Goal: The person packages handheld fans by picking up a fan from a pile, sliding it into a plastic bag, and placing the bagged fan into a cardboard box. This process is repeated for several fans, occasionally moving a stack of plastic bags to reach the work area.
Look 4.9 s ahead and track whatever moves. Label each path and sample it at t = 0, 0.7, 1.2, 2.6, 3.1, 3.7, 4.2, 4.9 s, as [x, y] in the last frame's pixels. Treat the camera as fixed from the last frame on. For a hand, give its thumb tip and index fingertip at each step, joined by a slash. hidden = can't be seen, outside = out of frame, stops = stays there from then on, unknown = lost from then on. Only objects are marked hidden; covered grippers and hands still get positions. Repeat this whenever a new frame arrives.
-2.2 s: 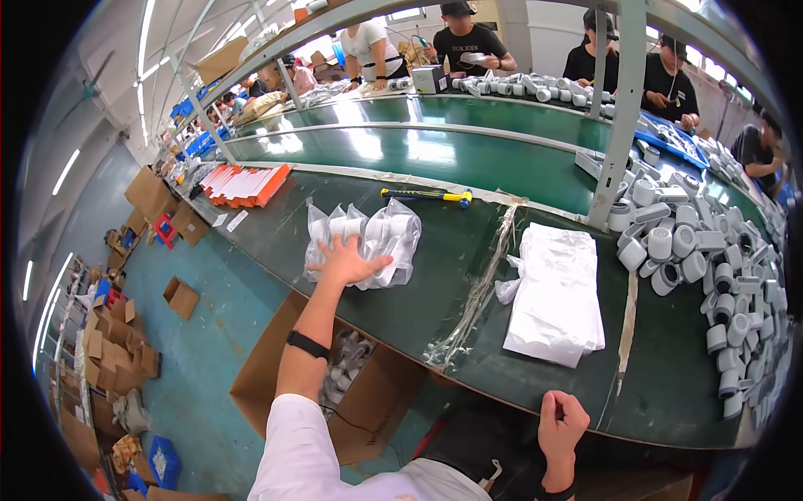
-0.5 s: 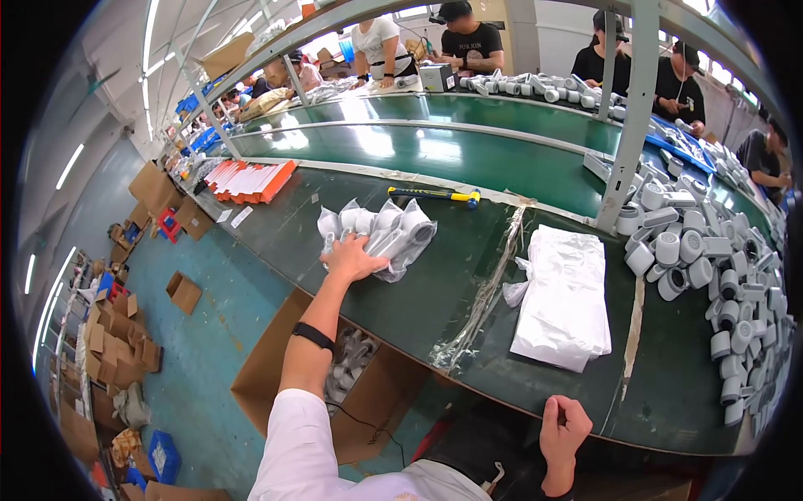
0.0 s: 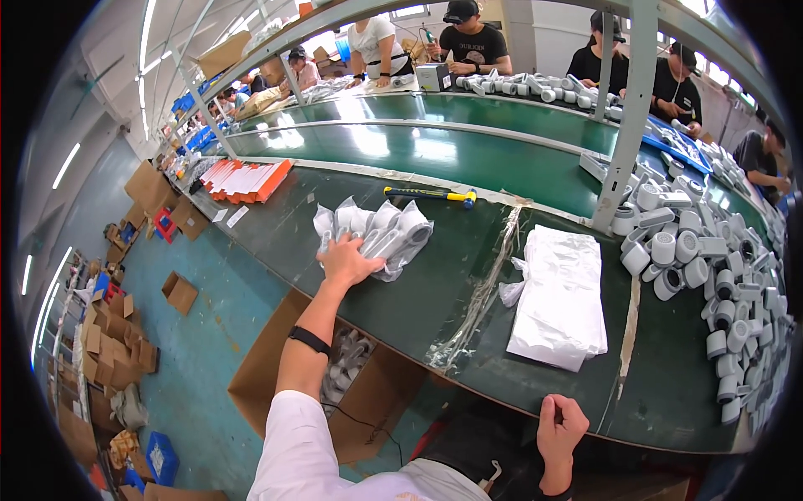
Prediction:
bunch of bagged white fans: [373, 237] [284, 289] [315, 365] hidden hidden hidden hidden hidden
white handheld fan: hidden hidden hidden hidden hidden [692, 229] [688, 235] [679, 296]
left hand: [380, 263]/[362, 246] [300, 321]/[273, 308] [335, 376]/[314, 376] [350, 303]/[355, 297] [436, 319]/[435, 311] [435, 327]/[436, 321] [426, 327]/[426, 327] [441, 321]/[440, 315]
right hand: [548, 398]/[550, 400] [557, 398]/[558, 400] [576, 398]/[577, 400] [543, 401]/[546, 401] [671, 377]/[685, 362] [710, 263]/[710, 225] [709, 274]/[698, 232] [688, 316]/[699, 277]

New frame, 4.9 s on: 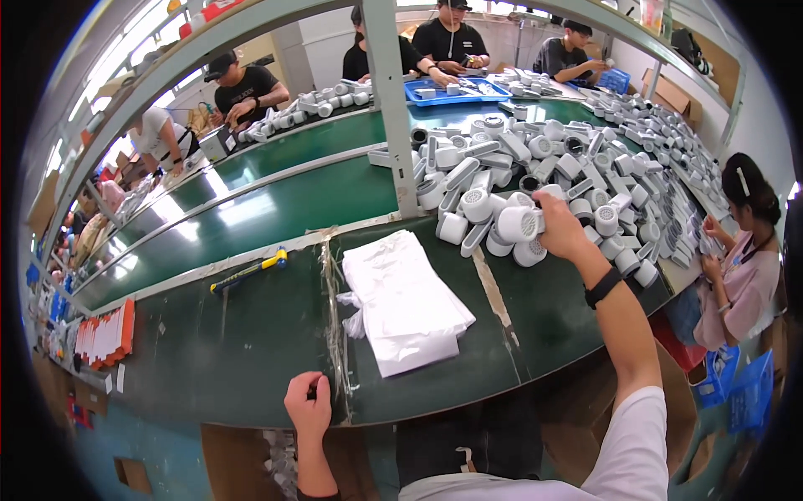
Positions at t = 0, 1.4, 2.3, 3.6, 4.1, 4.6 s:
white handheld fan: [524, 223] [463, 372] [425, 354] [430, 335] [435, 325] [420, 320]
clear plastic bag: hidden [417, 343] [428, 337] [422, 335] [443, 337] [432, 343]
left hand: [322, 379]/[317, 375] [397, 325]/[397, 320] [400, 327]/[398, 325] [414, 339]/[396, 328] [446, 375]/[445, 369] [402, 369]/[393, 343]
right hand: [544, 233]/[536, 196] [474, 407]/[471, 389] [443, 381]/[443, 332] [443, 363]/[446, 319] [447, 358]/[466, 310] [443, 340]/[443, 335]

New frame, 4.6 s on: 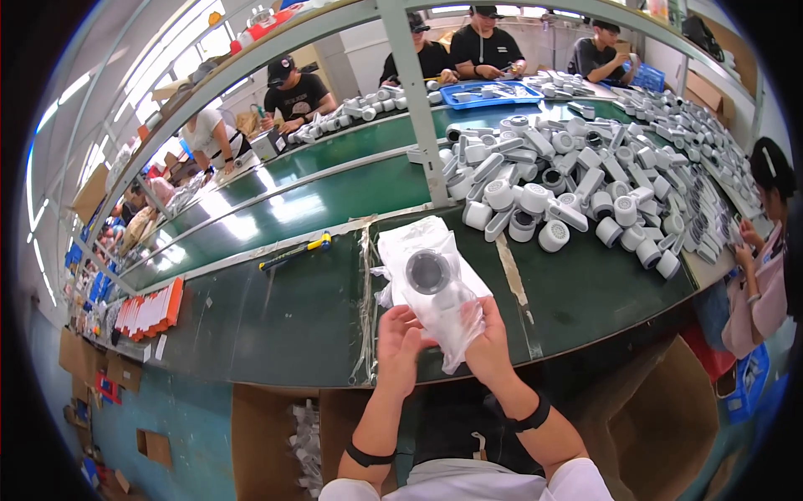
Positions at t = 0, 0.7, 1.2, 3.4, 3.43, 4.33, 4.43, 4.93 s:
white handheld fan: [437, 286] [338, 296] [284, 307] stops
clear plastic bag: [442, 301] [349, 300] [289, 312] stops
white handheld fan: [547, 203] [547, 203] [547, 203] [483, 291] [481, 289] [492, 339] [474, 352] [466, 321]
clear plastic bag: hidden hidden hidden [430, 307] [430, 308] [450, 312] [458, 312] [459, 315]
left hand: [420, 332]/[414, 310] [376, 327]/[364, 318] [296, 338]/[275, 331] [431, 304]/[431, 300] [432, 304]/[433, 300] [442, 301]/[443, 297] [446, 302]/[448, 297] [449, 316]/[451, 307]
right hand: [459, 308]/[461, 307] [438, 345]/[441, 340] [469, 344]/[469, 347] [442, 314]/[468, 301] [442, 312]/[467, 299] [500, 354]/[508, 315] [491, 365]/[507, 308] [471, 334]/[480, 308]

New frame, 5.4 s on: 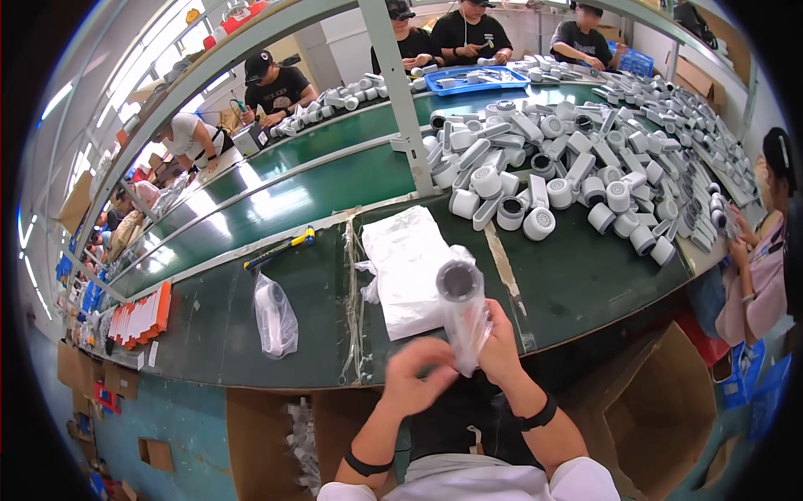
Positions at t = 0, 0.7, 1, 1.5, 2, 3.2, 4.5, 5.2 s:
white handheld fan: [463, 298] [379, 288] [314, 302] [238, 334] [248, 321] stops
clear plastic bag: [464, 313] [388, 295] [321, 307] [239, 335] [247, 324] stops
white handheld fan: hidden hidden hidden hidden hidden [583, 220] [498, 317] [448, 354]
left hand: [451, 363]/[451, 351] [391, 328]/[395, 312] [338, 338]/[329, 328] [250, 352]/[235, 355] [258, 360]/[242, 351] [418, 332]/[414, 317] [415, 296]/[414, 293] [416, 284]/[414, 281]
right hand: [460, 322]/[463, 303] [447, 334]/[444, 321] [436, 351]/[437, 340] [451, 347]/[452, 342] [453, 350]/[455, 346] [576, 234]/[565, 222] [475, 346]/[482, 331] [451, 376]/[451, 343]

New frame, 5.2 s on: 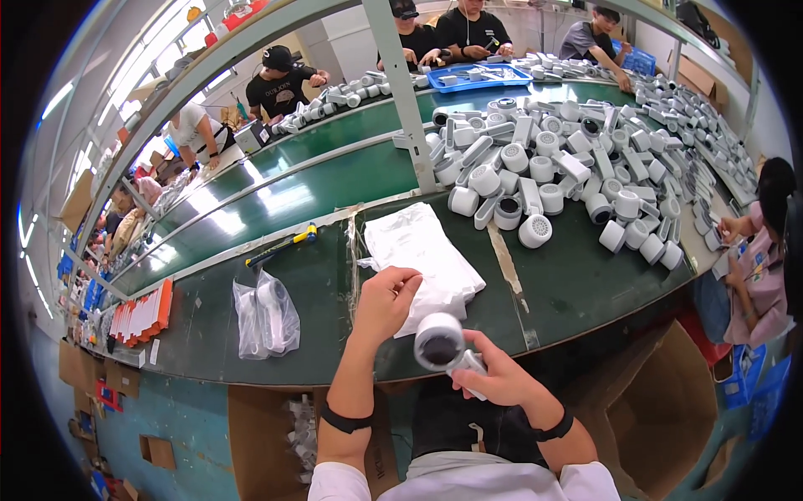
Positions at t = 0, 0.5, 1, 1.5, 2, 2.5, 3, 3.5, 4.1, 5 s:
white handheld fan: [449, 351] [437, 318] [472, 280] [437, 300] [321, 300] [219, 336] hidden hidden hidden [242, 324]
clear plastic bag: [433, 298] [430, 305] [476, 287] [441, 304] [331, 309] [217, 336] hidden hidden hidden [242, 328]
white handheld fan: [673, 252] [673, 252] [673, 252] [673, 252] [673, 252] [673, 252] [673, 252] [666, 258] [664, 274] [525, 310]
left hand: [418, 280]/[416, 277] [410, 291]/[412, 291] [470, 363]/[475, 354] [432, 328]/[439, 309] [342, 329]/[342, 319] [227, 354]/[213, 349] [227, 339]/[216, 334] [241, 346]/[231, 337] [315, 333]/[308, 313] [420, 303]/[419, 299]
right hand: [453, 372]/[453, 340] [448, 339]/[454, 297] [461, 305]/[492, 268] [444, 326]/[451, 302] [457, 352]/[459, 341] [453, 344]/[458, 341] [662, 268]/[666, 261] [681, 247]/[673, 229] [684, 278]/[684, 256] [521, 335]/[521, 321]

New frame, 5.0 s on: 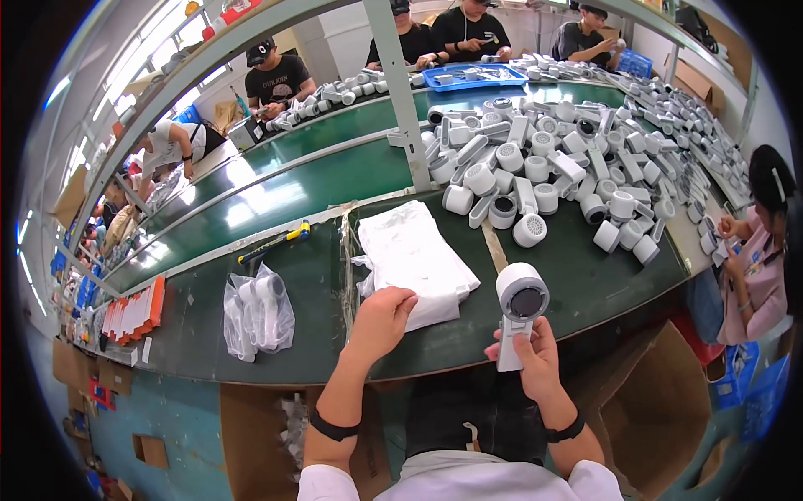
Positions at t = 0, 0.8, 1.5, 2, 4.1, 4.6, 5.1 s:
white handheld fan: [519, 309] [505, 271] [466, 343] [468, 299] [227, 323] stops
clear plastic bag: [424, 304] [449, 293] [457, 302] [471, 302] [225, 323] stops
left hand: [414, 302]/[413, 298] [414, 280]/[421, 279] [450, 296]/[455, 294] [480, 327]/[479, 320] [317, 348]/[307, 334] [397, 331]/[389, 308] [412, 320]/[409, 305]
right hand: [516, 334]/[516, 320] [479, 303]/[501, 287] [489, 358]/[477, 310] [476, 327]/[487, 293] [581, 262]/[586, 245] [658, 258]/[660, 235] [657, 263]/[653, 249]

